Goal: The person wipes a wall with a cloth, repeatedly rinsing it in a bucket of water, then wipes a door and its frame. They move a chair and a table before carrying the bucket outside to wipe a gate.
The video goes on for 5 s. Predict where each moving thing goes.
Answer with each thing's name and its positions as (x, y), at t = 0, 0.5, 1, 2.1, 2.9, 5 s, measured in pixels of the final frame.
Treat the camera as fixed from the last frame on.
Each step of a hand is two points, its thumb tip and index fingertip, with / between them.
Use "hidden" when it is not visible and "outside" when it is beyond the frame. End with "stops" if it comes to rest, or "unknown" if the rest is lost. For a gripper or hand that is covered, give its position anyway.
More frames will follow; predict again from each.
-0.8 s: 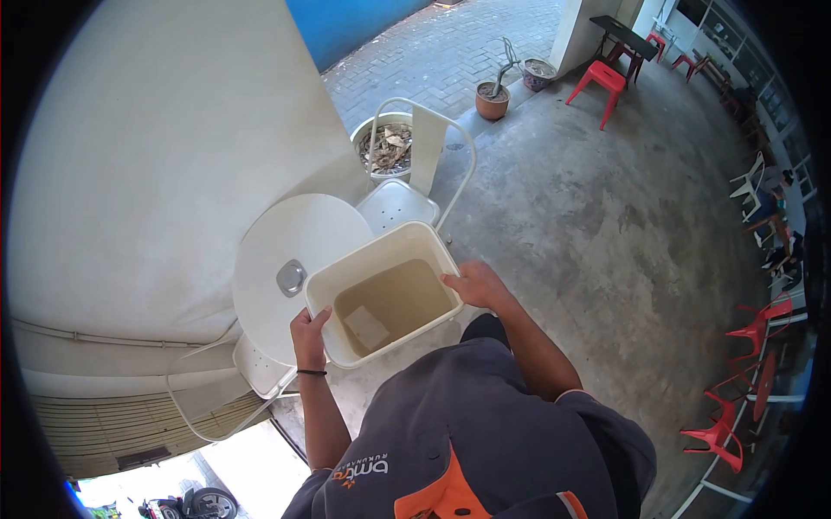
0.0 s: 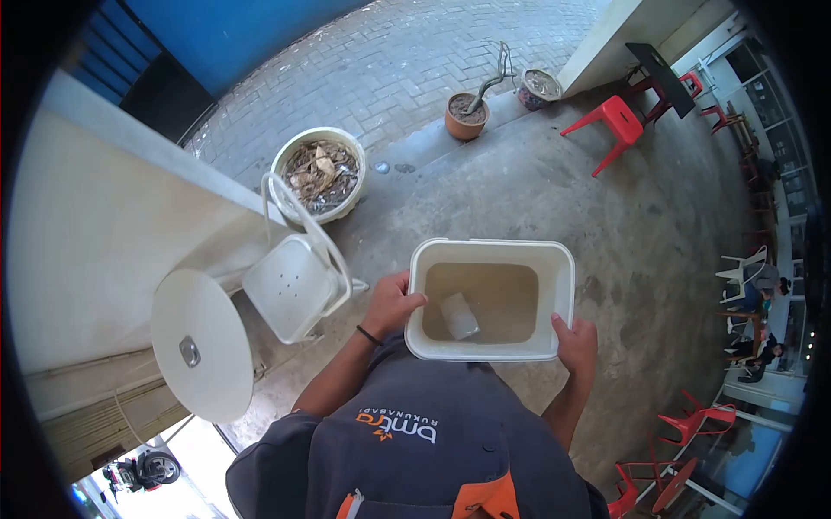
white rectangular plastic bucket: (490, 300) (473, 73) outside (205, 50) (119, 133) hidden
left hand: (422, 296)/(425, 286) (424, 66)/(420, 70) (356, 9)/(351, 12) (205, 60)/(200, 65) (117, 142)/(118, 146) unknown
right hand: (556, 314)/(558, 329) (529, 81)/(529, 97) outside (209, 34)/(216, 34) (121, 119)/(126, 118) unknown

